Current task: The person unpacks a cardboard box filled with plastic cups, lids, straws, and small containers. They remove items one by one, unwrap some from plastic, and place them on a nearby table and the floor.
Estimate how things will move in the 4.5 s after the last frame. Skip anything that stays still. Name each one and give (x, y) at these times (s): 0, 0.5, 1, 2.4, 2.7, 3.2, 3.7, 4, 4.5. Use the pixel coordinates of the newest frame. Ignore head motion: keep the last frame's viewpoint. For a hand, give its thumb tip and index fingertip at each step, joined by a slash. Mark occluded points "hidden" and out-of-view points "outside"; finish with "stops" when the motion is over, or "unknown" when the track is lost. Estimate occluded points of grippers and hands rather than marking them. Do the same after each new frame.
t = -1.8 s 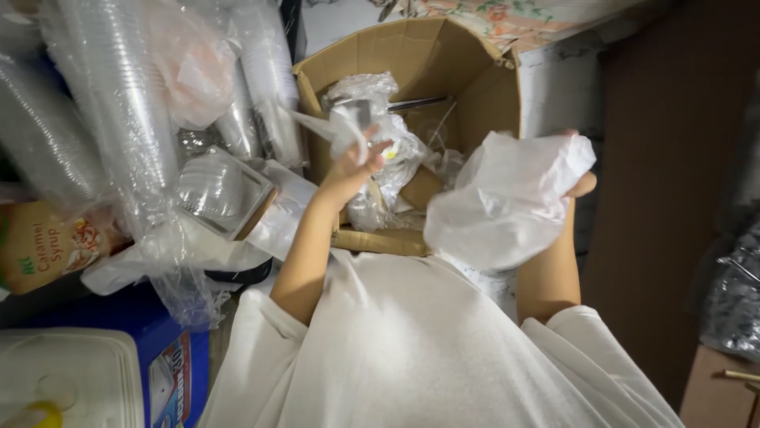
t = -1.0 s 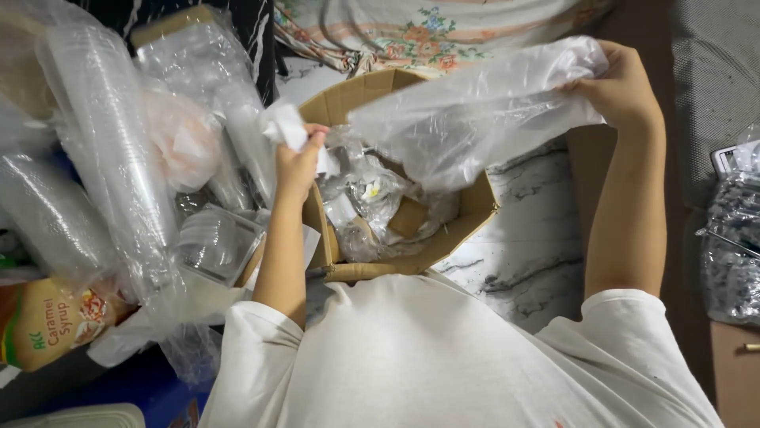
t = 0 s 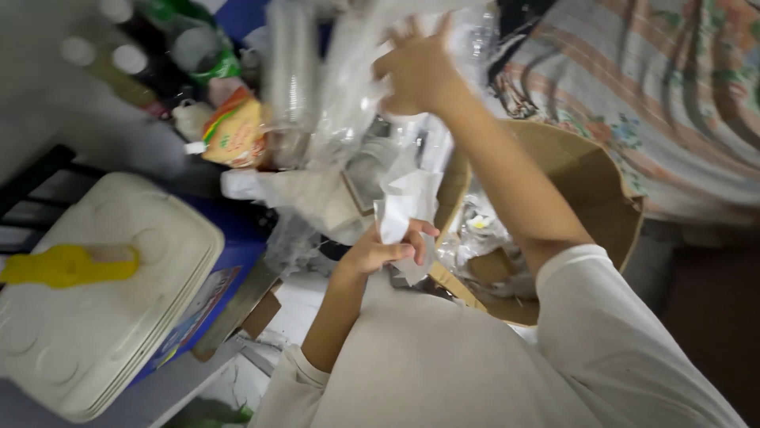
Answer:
bunch of small white plastic bags: (406, 212) (406, 210) (447, 220) (490, 216) (465, 197) (473, 205) (346, 223) (231, 271) (220, 272)
large translucent plastic bag: (362, 71) (311, 122) stops
thin white plastic bag with handles: (475, 235) (475, 235) (475, 235) (563, 285) (531, 231) (562, 264) (586, 308) (344, 156) (287, 82)
left hand: (412, 251)/(431, 232) (411, 243)/(405, 236) (438, 294)/(417, 271) (538, 263)/(526, 247) (498, 207)/(494, 217) (507, 229)/(501, 212) (366, 301)/(368, 285) (242, 326)/(240, 318) (264, 328)/(258, 317)
right hand: (393, 109)/(387, 81) (448, 118)/(435, 97) (479, 239)/(484, 232) (579, 301)/(575, 288) (627, 325)/(651, 329) (608, 268)/(613, 265) (607, 283)/(561, 267) (418, 151)/(403, 73) (344, 59)/(356, 9)

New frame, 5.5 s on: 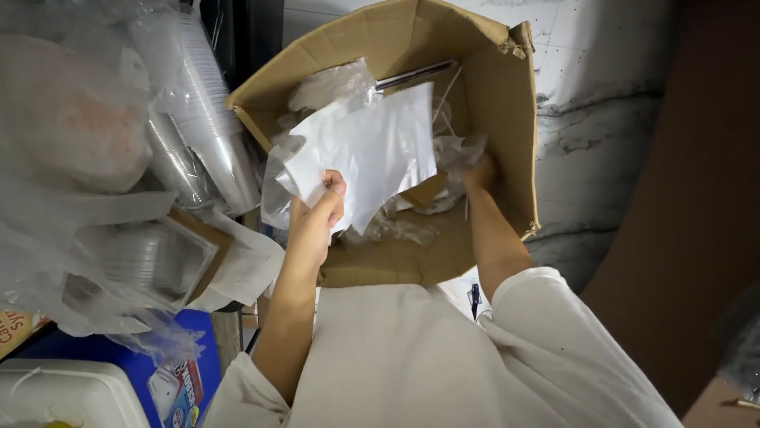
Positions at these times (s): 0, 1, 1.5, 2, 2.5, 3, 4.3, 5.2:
bunch of small white plastic bags: (362, 149) (305, 182) (324, 226) (303, 201) (283, 186) (296, 179) (340, 190) (351, 186)
clear plastic bag: (457, 164) (429, 231) (448, 192) (345, 185) (316, 150) (327, 149) hidden hidden
folded stack of white bags: hidden hidden (417, 213) (417, 213) (409, 196) (412, 202) (421, 224) (416, 220)
left hand: (340, 189)/(337, 188) (333, 206)/(333, 199) (338, 232)/(359, 212) (313, 217)/(318, 208) (277, 200)/(285, 205) (299, 195)/(297, 198) (400, 237)/(396, 203) (394, 226)/(388, 187)
right hand: (461, 166)/(472, 158) (544, 234)/(552, 215) (506, 235)/(505, 193) (355, 220)/(350, 196) (421, 195)/(422, 189) (415, 197)/(418, 189) (454, 234)/(445, 219) (448, 244)/(450, 224)

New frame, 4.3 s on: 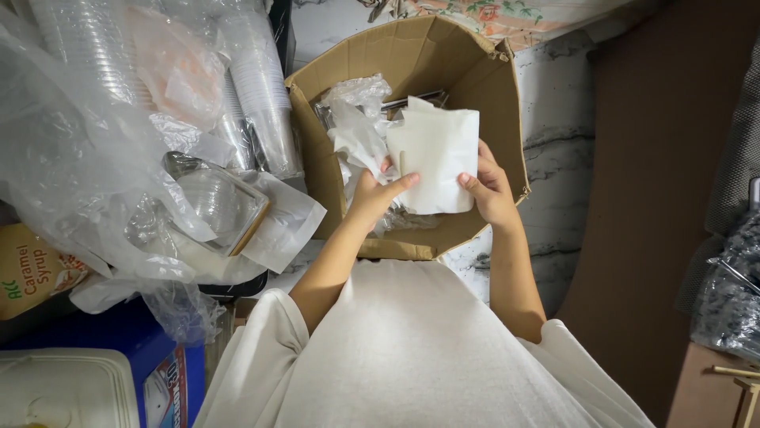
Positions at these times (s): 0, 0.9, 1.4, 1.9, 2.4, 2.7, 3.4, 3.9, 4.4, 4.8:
bunch of small white plastic bags: (359, 140) (365, 144) (334, 126) (336, 164) (318, 126) (332, 129) (368, 182) (368, 165) (346, 148) (337, 143)
clear plastic bag: hidden hidden (369, 101) (353, 101) (348, 88) (355, 84) hidden hidden hidden hidden
folded stack of white bags: (436, 158) (433, 151) (465, 124) (448, 151) (447, 124) (461, 120) (386, 203) (386, 173) (361, 165) (358, 143)
left hand: (414, 179)/(407, 156) (406, 177)/(397, 148) (422, 179)/(409, 152) (425, 190)/(391, 124) (416, 159)/(391, 137) (415, 163)/(406, 144) (385, 177)/(384, 170) (386, 172)/(384, 165) (362, 151)/(361, 144) (344, 158)/(341, 155)
right hand: (462, 175)/(452, 165) (463, 168)/(462, 153) (490, 153)/(492, 125) (491, 156)/(490, 137) (484, 152)/(483, 126) (489, 142)/(486, 125) (413, 170)/(424, 152) (424, 165)/(429, 151) (444, 162)/(451, 149) (416, 195)/(421, 186)

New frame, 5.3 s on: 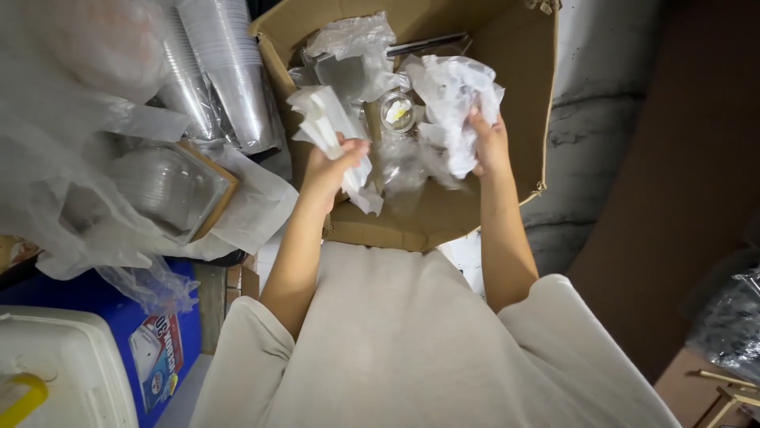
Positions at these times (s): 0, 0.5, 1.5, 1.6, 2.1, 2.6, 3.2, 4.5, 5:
bunch of small white plastic bags: (330, 133) (343, 131) (316, 136) (313, 136) (303, 140) (308, 133) (377, 146) (366, 147) (374, 131)
folded stack of white bags: (344, 149) (342, 149) (337, 151) (333, 147) (319, 147) (322, 137) hidden hidden hidden
crumpled white plastic bag: (454, 109) (427, 155) (578, 157) (642, 162) hidden hidden hidden hidden hidden
small translucent plastic bag: hidden hidden (430, 167) (430, 167) (416, 148) (408, 131) (463, 186) (451, 206) (443, 235)
left hand: (361, 149)/(352, 143) (384, 160)/(377, 140) (332, 132)/(334, 133) (329, 136)/(330, 140) (315, 165)/(313, 160) (320, 155)/(312, 162) (419, 170)/(398, 143) (404, 188)/(395, 171) (420, 197)/(408, 171)
right hand: (473, 109)/(472, 94) (472, 151)/(475, 136) (695, 120)/(722, 102) (664, 123)/(690, 107) (404, 171)/(406, 162) (403, 168)/(403, 165) (505, 175)/(521, 153) (498, 186)/(505, 134) (430, 206)/(451, 146)

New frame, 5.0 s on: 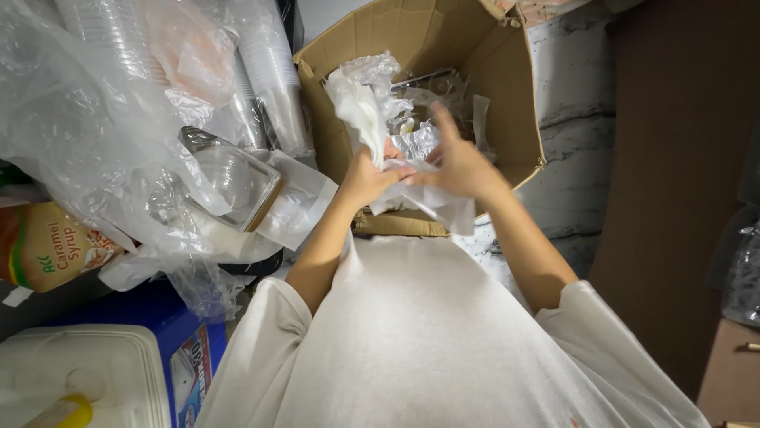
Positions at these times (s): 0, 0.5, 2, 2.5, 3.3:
bunch of small white plastic bags: (360, 117) (370, 156) (342, 126) (340, 144) (361, 178)
small translucent plastic bag: (433, 190) (444, 175) (421, 124) (448, 155) (408, 174)
left hand: (409, 174)/(396, 152) (381, 175)/(386, 166) (389, 149)/(367, 149) (386, 157)/(366, 161) (403, 194)/(399, 180)
right hand: (419, 179)/(432, 122) (449, 155)/(448, 153) (438, 144)/(432, 142) (516, 189)/(512, 180) (409, 171)/(408, 182)

